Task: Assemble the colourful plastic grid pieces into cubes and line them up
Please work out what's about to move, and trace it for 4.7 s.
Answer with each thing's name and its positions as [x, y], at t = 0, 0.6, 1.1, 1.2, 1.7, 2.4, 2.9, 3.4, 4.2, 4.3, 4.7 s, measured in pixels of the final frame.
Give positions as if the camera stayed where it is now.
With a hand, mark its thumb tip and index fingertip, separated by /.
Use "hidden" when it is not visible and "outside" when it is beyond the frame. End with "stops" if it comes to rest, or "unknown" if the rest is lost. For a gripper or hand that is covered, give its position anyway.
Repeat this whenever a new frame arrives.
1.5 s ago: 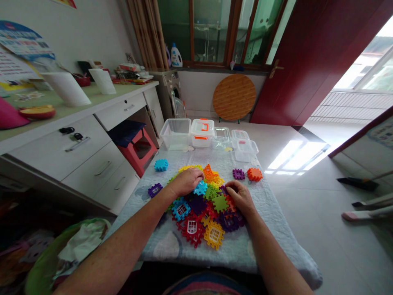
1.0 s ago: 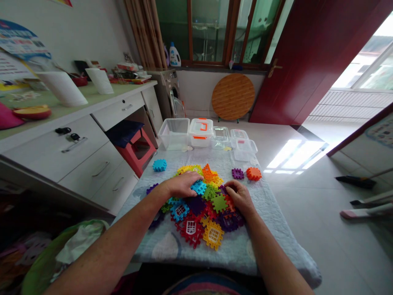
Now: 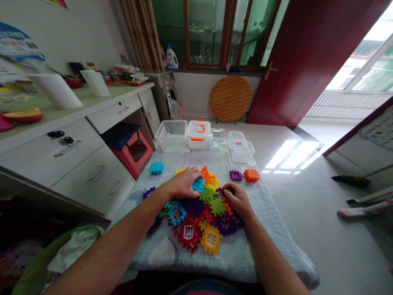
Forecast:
light blue solid grid piece: [198, 185] [157, 164] [158, 166] [158, 166] [159, 167] [159, 166] [156, 166] stops
left hand: [198, 194]/[202, 182] [158, 169]/[158, 160] [158, 173]/[159, 163] [159, 173]/[159, 163] [155, 174]/[162, 165] [155, 175]/[163, 163] [164, 191]/[166, 181] [161, 191]/[163, 186] [158, 192]/[159, 186] stops
right hand: [225, 191]/[223, 191] [225, 191]/[223, 192] [225, 191]/[223, 192] [225, 191]/[223, 192] [225, 192]/[223, 192] [225, 191]/[223, 192] [225, 191]/[223, 191] [222, 183]/[219, 182] [182, 182]/[182, 177] [185, 182]/[183, 179] [217, 184]/[214, 185]

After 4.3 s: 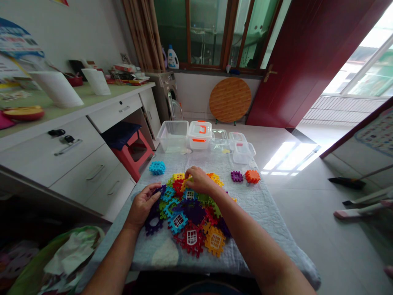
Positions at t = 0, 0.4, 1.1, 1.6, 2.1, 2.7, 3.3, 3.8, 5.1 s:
yellow window grid piece: [178, 177] [178, 177] [178, 177] [184, 179] [185, 186] [187, 188] [197, 185] [198, 186] [181, 166]
left hand: [161, 192]/[161, 187] [161, 192]/[160, 187] [177, 174]/[181, 171] [183, 177]/[186, 175] [184, 195]/[185, 190] [184, 196]/[190, 184] [198, 187]/[200, 187] [190, 191]/[200, 179] [178, 172]/[178, 166]
right hand: [188, 183]/[185, 180] [219, 185]/[216, 185] [222, 188]/[219, 184] [222, 188]/[222, 187] [222, 192]/[222, 192] [219, 199]/[217, 193] [222, 194]/[218, 190] [209, 190]/[202, 189] [229, 185]/[227, 184]

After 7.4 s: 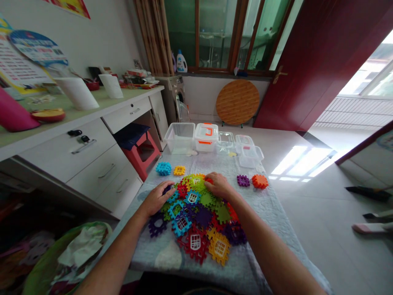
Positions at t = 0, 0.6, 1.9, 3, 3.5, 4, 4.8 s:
orange triangular grid piece: [209, 179] [209, 179] [209, 179] [209, 179] [209, 179] [201, 180] [189, 181]
red grid piece with white window: [195, 242] [195, 242] [195, 242] [195, 242] [197, 225] stops
left hand: [176, 189]/[176, 184] [167, 186]/[169, 184] [166, 188]/[167, 186] stops
right hand: [206, 183]/[203, 181] [213, 176]/[206, 174] [193, 180]/[194, 172] [205, 255]/[198, 218] [196, 239]/[195, 209] [201, 194]/[198, 183] [191, 180]/[190, 176]

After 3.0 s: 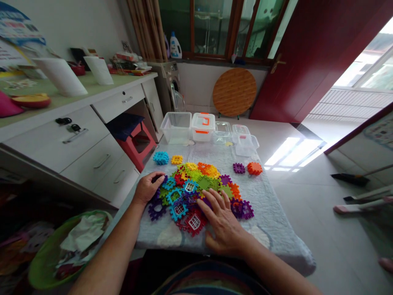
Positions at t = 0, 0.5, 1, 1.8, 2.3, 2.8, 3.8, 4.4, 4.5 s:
yellow grid piece: hidden hidden hidden hidden [209, 166] [210, 152] [211, 159] stops
yellow grid piece: [191, 166] [191, 166] [191, 166] [191, 166] [191, 166] [191, 166] [191, 166] [210, 153] [210, 157]
orange triangular grid piece: [203, 168] [203, 168] [197, 168] [186, 168] [181, 182] stops
red grid piece with white window: [194, 222] [196, 208] stops
right hand: [204, 232]/[197, 201] [195, 219]/[193, 193] [199, 180]/[196, 170] [189, 167]/[187, 164] [209, 166]/[208, 165] [212, 155]/[208, 154] [198, 168]/[193, 159] [210, 158]/[208, 151] [212, 161]/[210, 154]

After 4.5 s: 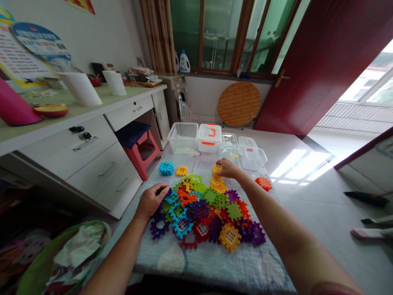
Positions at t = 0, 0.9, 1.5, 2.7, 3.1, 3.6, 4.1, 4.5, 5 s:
yellow grid piece: [217, 173] [190, 169] [180, 170] stops
yellow grid piece: [217, 170] [190, 168] [180, 169] stops
yellow square grid piece: hidden hidden hidden hidden hidden hidden [219, 186] [216, 184] [226, 170]
lime green window grid piece: [196, 180] hidden hidden [183, 182] [176, 186] [186, 184] stops
right hand: [218, 174]/[216, 166] [191, 174]/[192, 164] [180, 176]/[182, 167] [186, 184]/[183, 184] [179, 186]/[172, 184] [223, 186]/[215, 181] [222, 174]/[220, 170] [220, 189]/[220, 183] [227, 171]/[224, 171]

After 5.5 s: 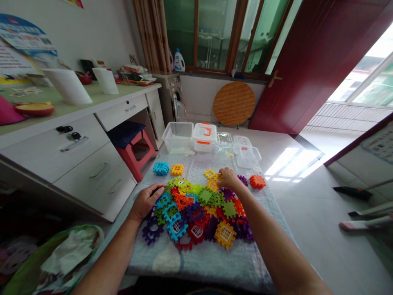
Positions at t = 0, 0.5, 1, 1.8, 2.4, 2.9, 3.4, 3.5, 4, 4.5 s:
yellow open-frame grid piece: [209, 174] [209, 174] [209, 174] [209, 174] [205, 173] [175, 168] stops
yellow square grid piece: [218, 176] [217, 177] [217, 177] [210, 170] [206, 172] [176, 165] stops
right hand: [220, 183]/[219, 176] [220, 179]/[220, 177] [218, 182]/[219, 174] [210, 171]/[212, 167] [205, 176]/[208, 171] [176, 173]/[176, 162] [175, 176]/[176, 165] [175, 176]/[176, 166] [185, 175]/[182, 174] [185, 188]/[177, 182]

